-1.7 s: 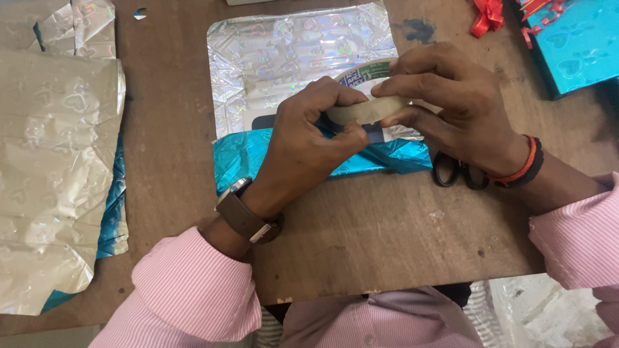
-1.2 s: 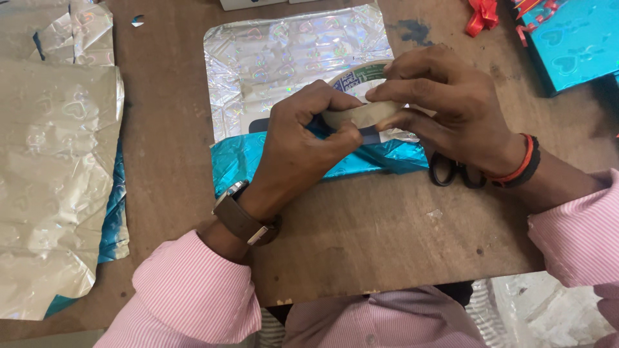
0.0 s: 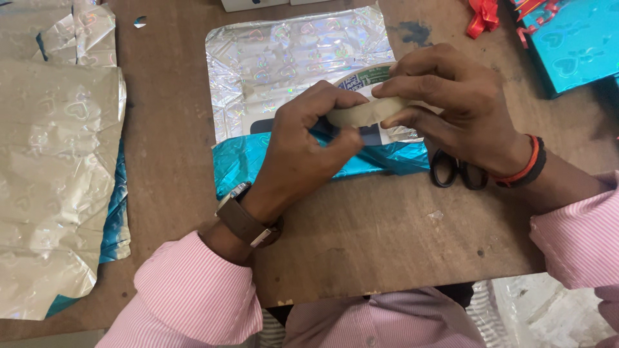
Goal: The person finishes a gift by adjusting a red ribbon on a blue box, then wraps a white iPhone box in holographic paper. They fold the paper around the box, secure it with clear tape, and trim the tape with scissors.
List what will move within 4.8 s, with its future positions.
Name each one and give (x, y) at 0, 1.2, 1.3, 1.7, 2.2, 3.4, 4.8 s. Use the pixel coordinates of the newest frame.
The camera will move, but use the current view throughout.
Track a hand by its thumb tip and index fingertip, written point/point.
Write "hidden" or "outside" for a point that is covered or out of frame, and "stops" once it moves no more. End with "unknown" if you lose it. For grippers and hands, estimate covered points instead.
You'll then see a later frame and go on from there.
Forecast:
left hand: (355, 132)/(360, 106) (354, 131)/(361, 115) (353, 130)/(362, 116) stops

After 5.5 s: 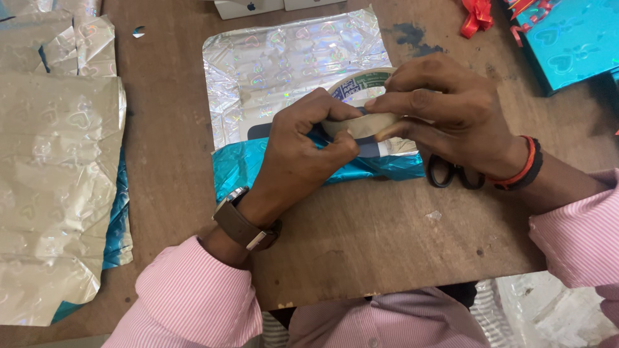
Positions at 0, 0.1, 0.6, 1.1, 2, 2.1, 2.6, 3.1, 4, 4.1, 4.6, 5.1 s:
roll of clear tape: (366, 102) (366, 102) (366, 103) (385, 80) (390, 80) (388, 82) (389, 71) (378, 82) (376, 85) (377, 85) (378, 83) (394, 74)
left hand: (348, 138)/(357, 122) (347, 137)/(358, 120) (351, 140)/(358, 122) (341, 118)/(326, 91) (341, 113)/(333, 110) (340, 114)/(332, 111) (348, 125)/(348, 82) (349, 121)/(360, 101) (347, 120)/(360, 101) (344, 122)/(360, 102) (345, 120)/(360, 97) (347, 110)/(337, 87)
right hand: (386, 133)/(376, 104) (387, 132)/(378, 103) (388, 131)/(377, 105) (378, 129)/(381, 99) (369, 133)/(361, 110) (370, 135)/(359, 112) (380, 123)/(380, 97) (385, 122)/(382, 94) (386, 125)/(385, 96) (385, 125)/(384, 97) (384, 124)/(383, 94) (370, 125)/(374, 100)

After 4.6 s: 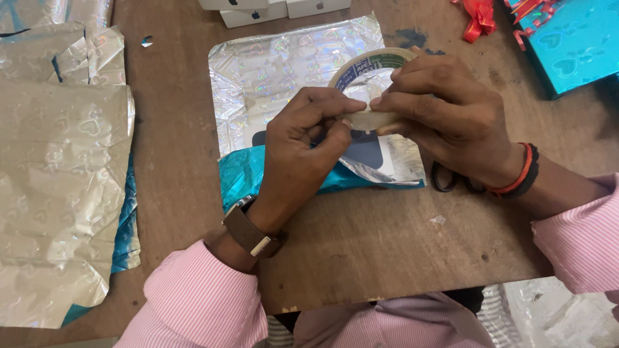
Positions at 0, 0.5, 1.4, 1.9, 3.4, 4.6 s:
roll of clear tape: (376, 90) (392, 81) (390, 84) (387, 85) (386, 75) (390, 74)
left hand: (345, 126)/(359, 104) (346, 117)/(336, 94) (341, 118)/(334, 112) (338, 115)/(331, 107) (353, 114)/(342, 108) (348, 117)/(343, 114)
right hand: (383, 130)/(382, 101) (369, 131)/(372, 107) (365, 137)/(360, 119) (368, 136)/(368, 109) (377, 123)/(383, 92) (376, 127)/(370, 106)

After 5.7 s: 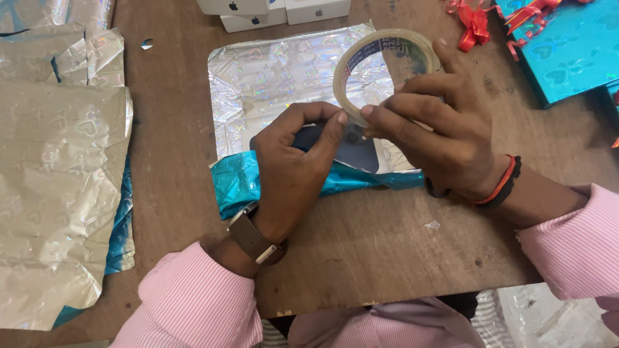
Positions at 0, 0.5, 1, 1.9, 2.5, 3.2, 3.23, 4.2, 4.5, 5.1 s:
roll of clear tape: (387, 78) (374, 94) (371, 99) (368, 99) (388, 81) (381, 92) (382, 93) (364, 108) stops
left hand: (344, 114)/(338, 110) (340, 125)/(356, 105) (346, 128)/(356, 110) (338, 130)/(353, 109) (342, 116)/(337, 110) (336, 123)/(328, 120) (337, 122)/(329, 117) (353, 140)/(355, 119) stops
right hand: (369, 130)/(364, 111) (377, 132)/(374, 105) (375, 135)/(373, 105) (376, 135)/(372, 108) (369, 133)/(368, 109) (368, 136)/(367, 115) (368, 135)/(368, 112) (378, 131)/(375, 101) stops

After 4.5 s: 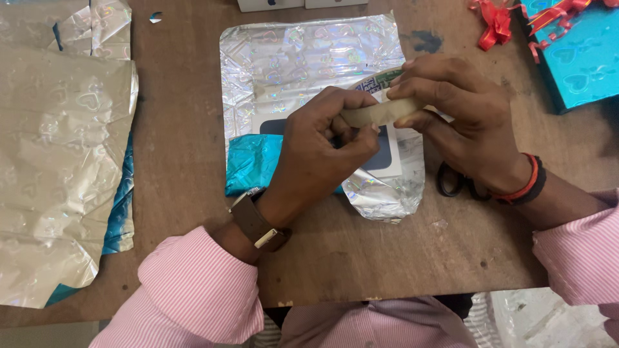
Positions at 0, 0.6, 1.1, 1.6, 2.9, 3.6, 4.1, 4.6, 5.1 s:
roll of clear tape: (382, 100) (382, 99) (382, 100) (382, 99) (411, 76) (400, 86) (404, 77) (410, 73) (397, 87)
left hand: (373, 135)/(376, 110) (369, 134)/(372, 110) (369, 135)/(372, 113) (363, 128)/(372, 109) (363, 114)/(360, 102) (360, 120)/(350, 113) (351, 106)/(349, 102) (360, 110)/(356, 103) (357, 118)/(361, 89)
right hand: (398, 122)/(400, 93) (396, 126)/(397, 96) (393, 130)/(393, 99) (396, 130)/(396, 98) (385, 129)/(394, 107) (382, 135)/(388, 113) (399, 122)/(413, 87) (389, 126)/(397, 101) (431, 87)/(424, 61)

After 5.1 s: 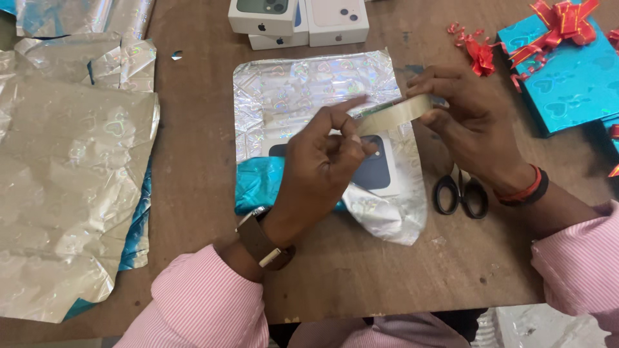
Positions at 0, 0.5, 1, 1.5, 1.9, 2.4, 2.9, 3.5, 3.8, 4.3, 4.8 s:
roll of clear tape: (392, 114) (381, 99) (364, 90) (369, 89) (372, 87) (395, 101) (395, 103) (372, 82) (382, 89) stops
black-handled scissors: (459, 180) (459, 180) (463, 170) (493, 168) (434, 201) (507, 119) (462, 67) (406, 198) (399, 192) (391, 195) (391, 190)
left hand: (355, 141)/(359, 116) (328, 128)/(333, 135) (331, 120)/(331, 125) (324, 123)/(329, 127) (327, 124)/(331, 130) (344, 131)/(344, 142) (341, 129)/(346, 143) (321, 126)/(328, 126) (330, 133)/(333, 136) stops
right hand: (423, 114)/(416, 91) (456, 98)/(460, 64) (480, 199)/(478, 160) (501, 208)/(472, 161) (507, 235)/(419, 210) (442, 156)/(466, 131) (427, 102)/(443, 74) (467, 237)/(422, 227) (451, 229)/(414, 222) (433, 235)/(406, 224) (425, 236)/(415, 223)

